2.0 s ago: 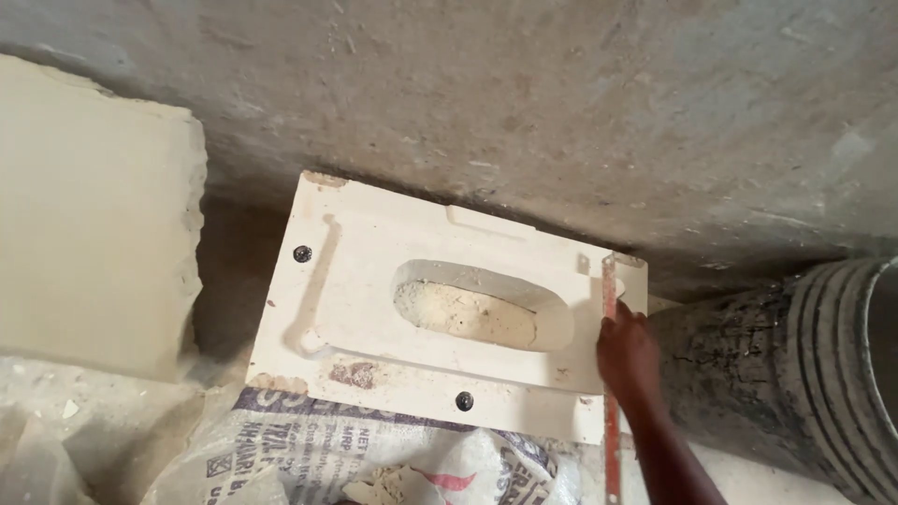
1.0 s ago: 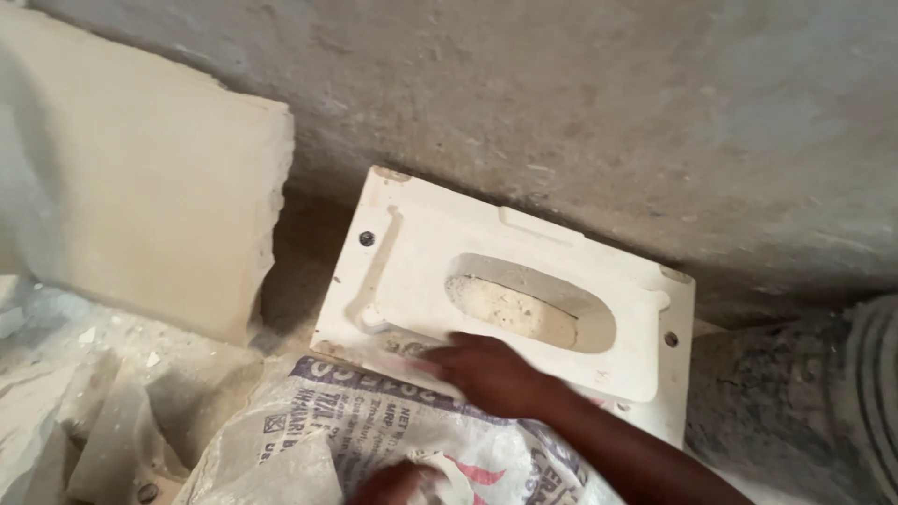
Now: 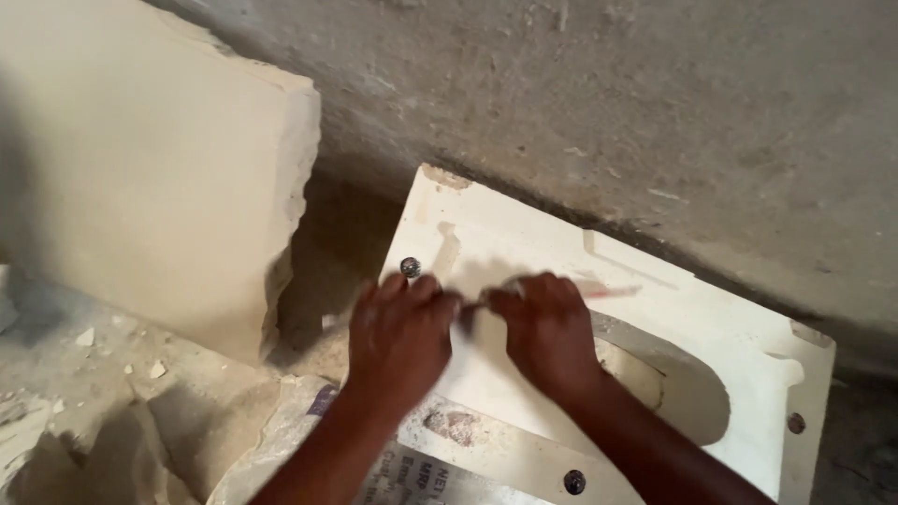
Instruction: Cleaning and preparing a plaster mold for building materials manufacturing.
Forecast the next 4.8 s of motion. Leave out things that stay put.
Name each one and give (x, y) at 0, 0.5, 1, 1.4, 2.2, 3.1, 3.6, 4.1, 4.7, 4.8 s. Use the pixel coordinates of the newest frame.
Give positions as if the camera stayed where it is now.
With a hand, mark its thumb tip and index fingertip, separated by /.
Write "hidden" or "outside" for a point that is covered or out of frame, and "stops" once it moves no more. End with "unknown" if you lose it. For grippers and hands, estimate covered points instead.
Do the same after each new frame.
orange hacksaw blade scraper: (478, 304) (467, 369) (609, 369) outside (689, 425) (462, 415) (468, 403) (627, 464) (598, 443) (647, 471)
left hand: (439, 317)/(452, 312) (417, 369)/(439, 348) (591, 344)/(593, 341) (742, 494)/(758, 473) (432, 315)/(435, 293) (416, 417)/(416, 391) (436, 422)/(433, 412) outside/(593, 478) (563, 498)/(558, 468) outside/(615, 494)
right hand: (503, 304)/(486, 304) (487, 377)/(474, 368) (609, 388)/(613, 370) (739, 503)/(753, 481) (698, 351)/(721, 323) (486, 428)/(459, 398) (496, 403)/(473, 392) (638, 452)/(621, 446) (605, 441)/(588, 430) (663, 471)/(648, 457)

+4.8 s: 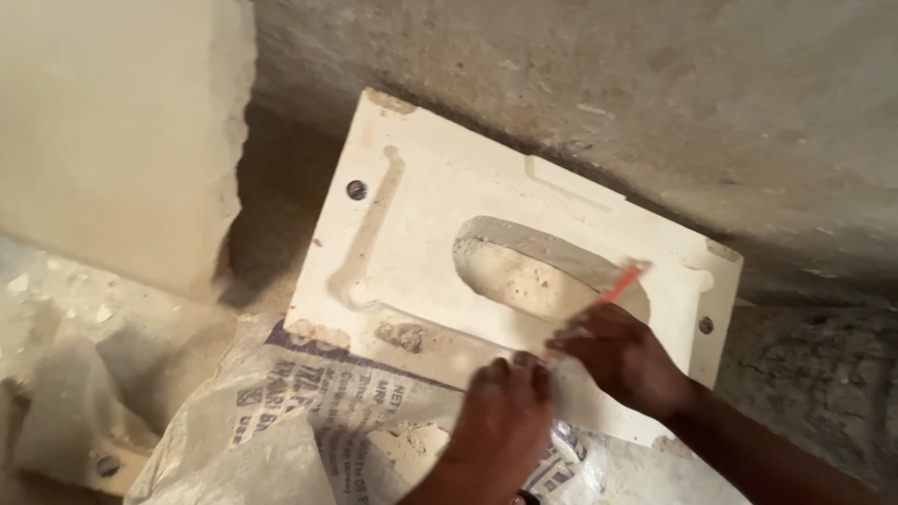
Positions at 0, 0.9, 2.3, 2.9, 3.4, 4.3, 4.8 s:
orange hacksaw blade scraper: (550, 353) (601, 380) (550, 409) (505, 401) (548, 440) (534, 379) (503, 371)
left hand: (529, 403)/(525, 376) (584, 398)/(578, 383) (533, 396)/(535, 399) (469, 435)/(484, 415) (526, 469)/(526, 446) (541, 397)/(535, 385) (535, 389)/(533, 376)
right hand: (562, 351)/(551, 342) (617, 389)/(609, 384) (568, 430)/(566, 411) (539, 397)/(525, 389) (570, 427)/(558, 423) (580, 402)/(570, 385) (581, 394)/(569, 376)

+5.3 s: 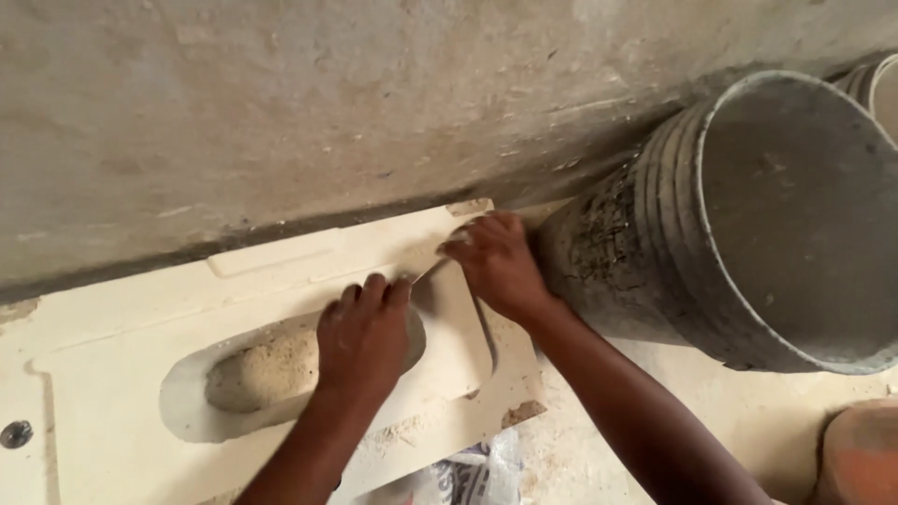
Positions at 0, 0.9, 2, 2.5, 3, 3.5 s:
orange hacksaw blade scraper: (404, 290) (408, 283) (337, 227) (154, 243) (139, 155) (197, 245)
left hand: (392, 305)/(399, 280) (418, 305)/(425, 293) outside outside outside outside
right hand: (462, 250)/(447, 245) (465, 325)/(460, 312) (338, 174)/(348, 159) (161, 245)/(132, 184) (106, 173)/(68, 130) (146, 243)/(118, 201)

